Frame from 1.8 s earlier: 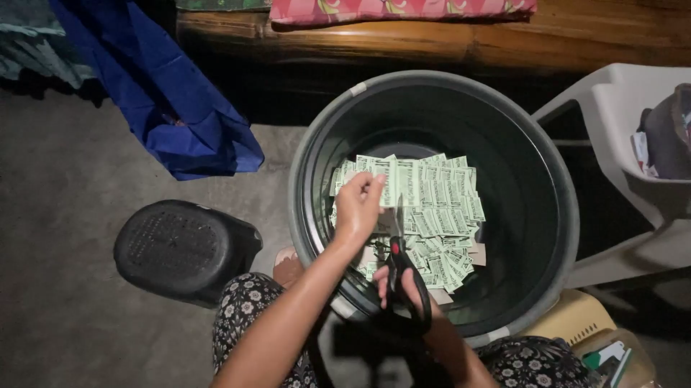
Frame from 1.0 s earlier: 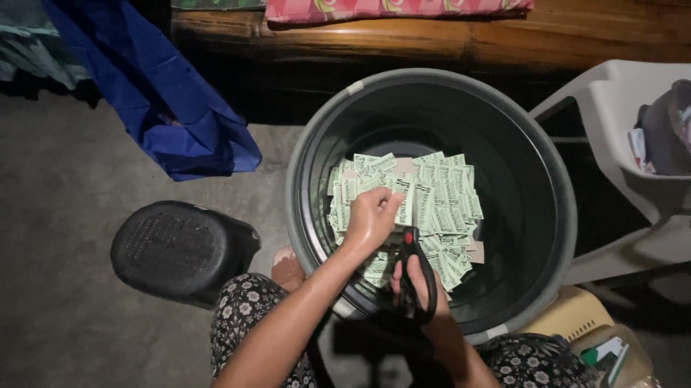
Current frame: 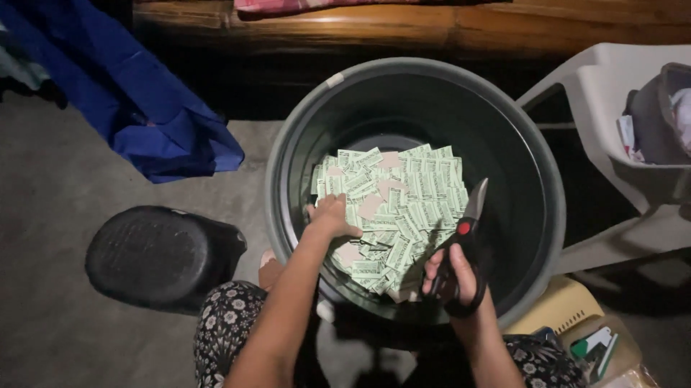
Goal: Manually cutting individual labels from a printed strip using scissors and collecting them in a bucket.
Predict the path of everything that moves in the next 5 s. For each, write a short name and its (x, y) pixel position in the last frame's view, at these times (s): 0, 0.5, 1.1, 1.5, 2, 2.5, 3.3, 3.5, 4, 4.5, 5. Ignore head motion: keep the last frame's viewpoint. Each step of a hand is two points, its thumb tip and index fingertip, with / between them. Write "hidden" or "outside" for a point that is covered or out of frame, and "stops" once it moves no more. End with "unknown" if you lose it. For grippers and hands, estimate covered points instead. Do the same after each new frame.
black scissors with red pivot: (462, 237) (467, 234) (465, 239) (479, 226) (404, 245) (408, 242) (414, 238) (421, 233) (397, 250) (399, 246) (403, 242)
green printed label strip: hidden (396, 201) (410, 145) (346, 160) (315, 162) (321, 165) (342, 175) (348, 183) (314, 175) (330, 178) (347, 187)
left hand: (363, 234)/(344, 200) (354, 192)/(362, 190) (411, 233)/(407, 211) (362, 182)/(346, 194) (344, 168)/(352, 206) (349, 172)/(357, 209) (358, 179)/(366, 221) (369, 192)/(374, 231) (346, 174)/(364, 211) (360, 181)/(373, 221) (374, 193)/(380, 232)
right hand: (456, 248)/(433, 262) (453, 244)/(436, 257) (418, 255)/(429, 226) (458, 240)/(438, 242) (419, 263)/(385, 274) (424, 257)/(385, 269) (420, 248)/(401, 271) (432, 241)/(401, 258) (412, 265)/(372, 270) (411, 260)/(372, 269) (411, 254)/(387, 273)

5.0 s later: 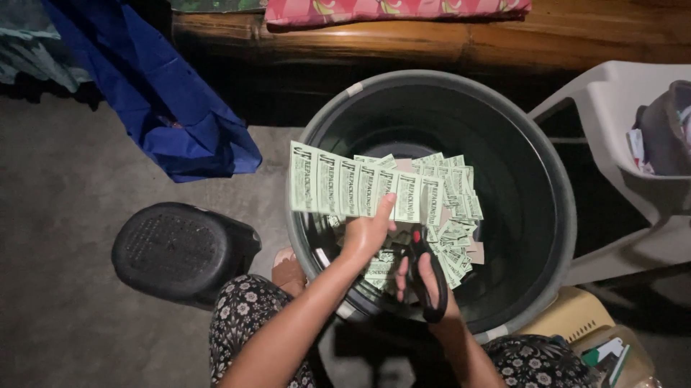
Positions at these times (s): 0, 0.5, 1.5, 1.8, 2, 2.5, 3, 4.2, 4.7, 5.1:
black scissors with red pivot: (418, 244) (434, 239) (413, 246) (421, 242) (423, 241) (413, 251) (405, 251) (424, 241) (407, 249) (417, 245)
green printed label strip: (365, 189) (370, 180) (373, 178) (379, 187) (381, 186) (360, 176) (374, 184) (368, 177) (383, 185) (399, 196)
left hand: (391, 195)/(396, 234) (401, 190)/(395, 225) (370, 175)/(382, 217) (382, 189)/(386, 229) (385, 188)/(388, 230) (367, 176)/(381, 216) (382, 186)/(390, 227) (355, 170)/(354, 175) (375, 180)/(338, 196) (389, 191)/(353, 198)
right hand: (426, 255)/(401, 273) (447, 247)/(417, 264) (418, 257)/(399, 276) (433, 250)/(397, 264) (431, 250)/(405, 271) (426, 265)/(384, 271) (413, 259)/(387, 279) (430, 255)/(400, 266) (420, 262)/(383, 273) (425, 255)/(401, 275)

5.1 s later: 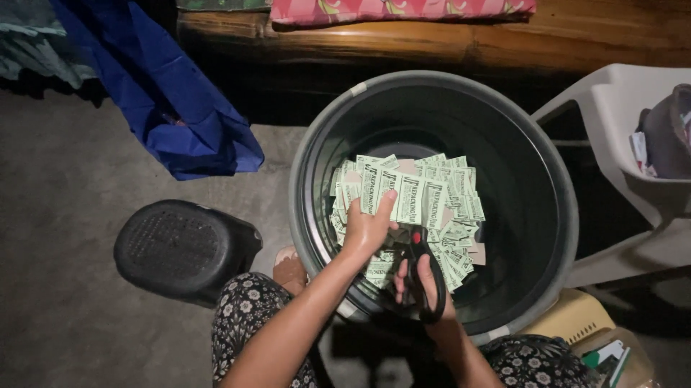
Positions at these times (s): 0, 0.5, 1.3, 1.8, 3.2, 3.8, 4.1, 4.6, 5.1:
black scissors with red pivot: (418, 246) (428, 239) (404, 253) (414, 246) (401, 256) (442, 243) (474, 243) (457, 255) (458, 245)
green printed label strip: (401, 197) (397, 198) (394, 187) (405, 199) (405, 200) (414, 220) hidden hidden hidden
left hand: (391, 192)/(355, 198) (398, 196)/(366, 198) (391, 185)/(391, 192) (391, 190)/(388, 213) (391, 198)/(401, 220) (413, 218)/(411, 208) (403, 241)/(385, 218) (365, 224)/(362, 193) (373, 165)/(385, 150)
right hand: (427, 256)/(401, 276) (436, 249)/(411, 266) (411, 265)/(387, 281) (420, 256)/(398, 280) (413, 263)/(380, 285) (445, 255)/(419, 269) (478, 254)/(445, 270) (448, 274)/(432, 301) (442, 262)/(429, 279)

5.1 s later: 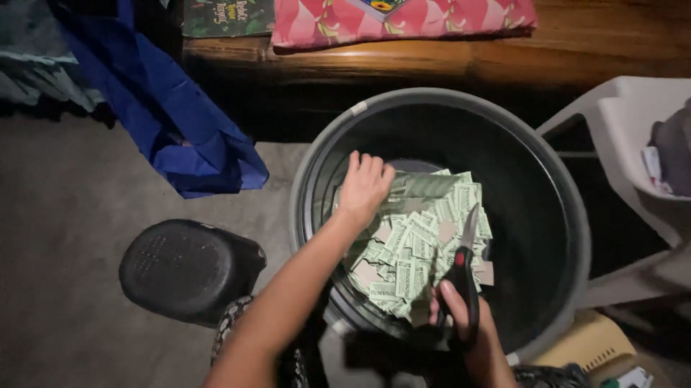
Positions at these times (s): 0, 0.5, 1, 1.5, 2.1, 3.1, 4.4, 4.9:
black scissors with red pivot: (460, 266) (469, 265) (464, 279) (474, 266) (419, 281) (425, 269) (428, 268) (420, 267)
green printed label strip: (408, 192) (395, 202) (393, 211) (366, 148) (326, 186) (346, 197) (333, 181) (356, 194)
green printed label strip: (412, 179) (384, 186) (398, 179) stops
left hand: (373, 182)/(384, 167) (352, 215)/(362, 193) (388, 235)/(374, 202) (396, 184)/(400, 178) (393, 198)/(398, 214) (404, 214)/(410, 244) (361, 177)/(373, 216) (381, 193)/(391, 233)
right hand: (443, 284)/(430, 302) (451, 280)/(439, 292) (450, 310)/(440, 315) (452, 282)/(445, 306) (430, 298)/(394, 302) (435, 281)/(408, 298) (440, 284)/(402, 290) (431, 277)/(401, 299)

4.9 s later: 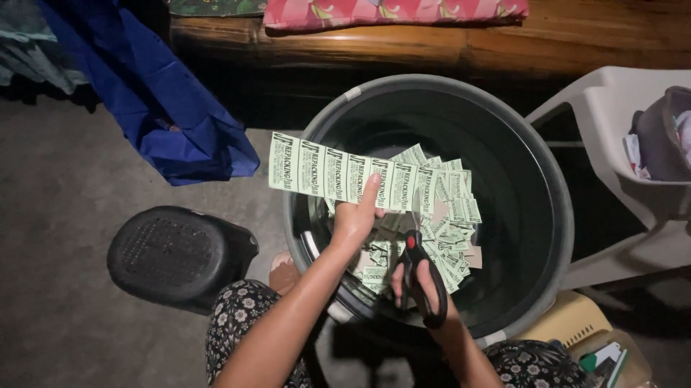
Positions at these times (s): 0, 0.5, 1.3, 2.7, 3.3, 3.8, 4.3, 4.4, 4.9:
black scissors with red pivot: (413, 250) (419, 247) (401, 258) (416, 251) stops
green printed label strip: (351, 178) (363, 183) (358, 184) (375, 202) (364, 169) (382, 183) stops
left hand: (376, 177)/(385, 217) (387, 186)/(390, 227) (386, 184)/(395, 226) (410, 208)/(406, 258) (351, 162)/(346, 206) (370, 176)/(366, 218) (378, 188)/(371, 205) (372, 178)/(370, 219) (370, 176)/(376, 215)
right hand: (424, 260)/(394, 282) (425, 257)/(405, 280) (414, 272)/(378, 278) (427, 259)/(395, 271) (426, 267)/(387, 273) (425, 265)/(387, 272) (428, 263)/(383, 267) (425, 265)/(385, 272) (418, 261)/(396, 282)

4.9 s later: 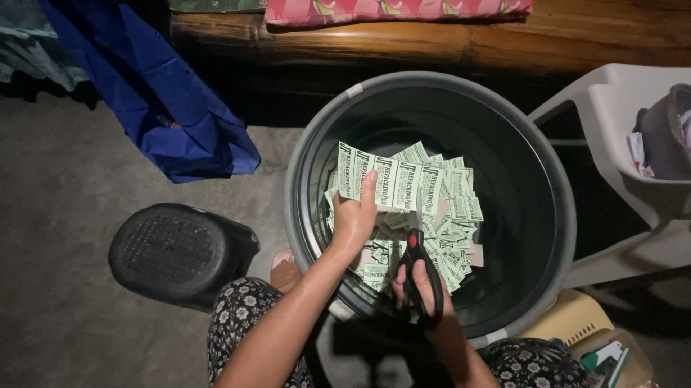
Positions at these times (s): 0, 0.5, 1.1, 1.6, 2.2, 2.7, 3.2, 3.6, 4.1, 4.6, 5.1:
black scissors with red pivot: (416, 249) (427, 246) (401, 255) (412, 250) (429, 244) (403, 256) (407, 254) (420, 246) (418, 247) (398, 260) (404, 255)
green printed label strip: (389, 183) (403, 201) (383, 185) (403, 202) (402, 204) (393, 188) (402, 199) (407, 206) (389, 194) (402, 197) (404, 192)
left hand: (371, 174)/(377, 213) (393, 194)/(399, 199) (380, 181)/(383, 224) (398, 196)/(403, 219) (391, 191)/(397, 200) (382, 178)/(382, 174) (387, 190)/(393, 196) (407, 201)/(400, 225) (372, 179)/(378, 183) (383, 188)/(388, 198) (386, 182)/(390, 202)
right hand: (420, 259)/(397, 281) (437, 255)/(403, 262) (413, 270)/(376, 276) (422, 260)/(392, 274) (434, 251)/(413, 269) (412, 271)/(378, 277) (415, 264)/(385, 279) (425, 254)/(399, 267) (423, 263)/(395, 271) (412, 274)/(375, 283) (409, 268)/(382, 286)

